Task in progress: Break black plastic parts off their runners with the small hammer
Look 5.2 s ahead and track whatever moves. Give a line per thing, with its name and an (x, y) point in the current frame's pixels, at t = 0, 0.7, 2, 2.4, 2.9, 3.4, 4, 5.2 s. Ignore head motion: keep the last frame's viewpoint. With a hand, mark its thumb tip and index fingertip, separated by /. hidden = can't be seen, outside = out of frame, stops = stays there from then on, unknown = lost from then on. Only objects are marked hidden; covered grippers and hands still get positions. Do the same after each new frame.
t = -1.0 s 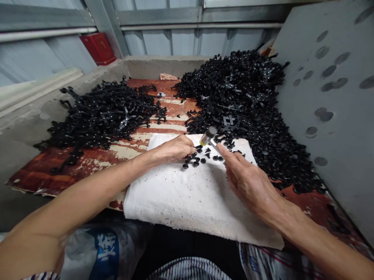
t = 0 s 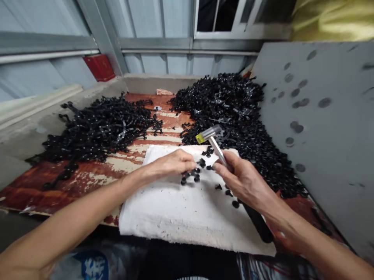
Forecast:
small hammer with yellow tip: (231, 176) (224, 210) (234, 207) (234, 206) (231, 206) (227, 183) (226, 182) (273, 176)
black plastic runner with parts: (193, 170) (196, 184) (196, 178) (196, 179) (195, 179) (194, 179) (194, 179) hidden
left hand: (198, 168)/(188, 172) (197, 183)/(190, 189) (194, 176)/(189, 182) (195, 176)/(189, 183) (194, 176)/(187, 181) (193, 175)/(186, 182) (192, 176)/(185, 183) (219, 143)/(222, 140)
right hand: (212, 166)/(210, 164) (205, 195)/(211, 203) (226, 193)/(220, 198) (226, 193)/(220, 199) (229, 193)/(215, 193) (232, 188)/(214, 167) (232, 188)/(212, 166) (267, 166)/(258, 164)

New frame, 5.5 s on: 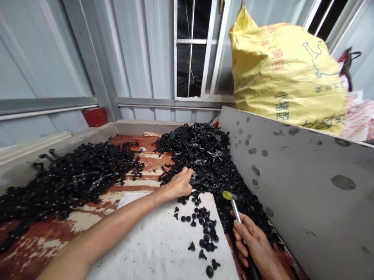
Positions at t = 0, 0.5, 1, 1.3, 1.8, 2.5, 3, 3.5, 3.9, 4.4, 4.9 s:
small hammer with yellow tip: (240, 228) (243, 236) (243, 235) (242, 235) (244, 239) (272, 247) (286, 258) (286, 269) outside outside outside
handful of black plastic parts: hidden hidden hidden hidden hidden hidden hidden (240, 198) (236, 185) (179, 207) (160, 226)
left hand: (186, 186)/(192, 181) (184, 170)/(185, 169) unknown
right hand: (230, 217)/(229, 213) (230, 222)/(230, 216) (231, 223)/(230, 216) (229, 222)/(229, 215) (230, 222)/(230, 215) (258, 218)/(254, 210) (276, 224)/(274, 220) (275, 230)/(272, 227) (263, 246)/(261, 244) (264, 253)/(266, 247) (258, 254)/(264, 248)

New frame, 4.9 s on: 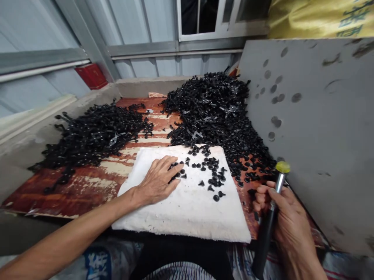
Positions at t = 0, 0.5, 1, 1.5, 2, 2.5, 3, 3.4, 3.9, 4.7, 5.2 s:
small hammer with yellow tip: (272, 208) (275, 209) (273, 206) (273, 207) (273, 207) (273, 208) (272, 208) (282, 211) (294, 214) (301, 212) (299, 206)
handful of black plastic parts: (174, 170) (175, 170) (170, 176) stops
left hand: (178, 178)/(183, 167) (176, 181)/(174, 159) (166, 224)/(173, 189) (163, 189)/(167, 164) (156, 201)/(159, 172) (147, 196)/(147, 170) (151, 189)/(154, 165) (239, 184)/(248, 166) (256, 169)/(260, 165) (272, 169)/(272, 168) (270, 153)/(266, 144)
right hand: (264, 186)/(270, 184) (263, 189)/(270, 185) (259, 191)/(267, 185) (258, 194)/(268, 187) unknown

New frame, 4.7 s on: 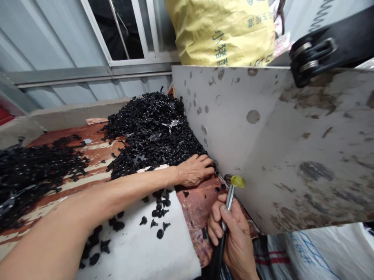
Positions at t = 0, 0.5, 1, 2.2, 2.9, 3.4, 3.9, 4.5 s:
small hammer with yellow tip: (225, 222) (224, 216) (224, 216) (221, 215) (214, 228) (208, 238) (209, 230) (209, 236)
handful of black plastic parts: hidden hidden hidden (194, 161) (166, 157) (138, 204) (136, 211) (138, 208)
left hand: (209, 177)/(211, 174) (206, 161)/(204, 152) (200, 153)/(201, 151) (197, 155)/(200, 151) (167, 146)/(171, 151) (129, 204)/(132, 208) (117, 205)/(131, 202) (125, 218)/(126, 207)
right hand: (221, 203)/(219, 200) (219, 202)/(216, 199) (218, 201)/(215, 198) (215, 200)/(214, 199) (200, 213)/(209, 203) (194, 220)/(204, 208) (194, 216)/(205, 205) (193, 219)/(204, 206)

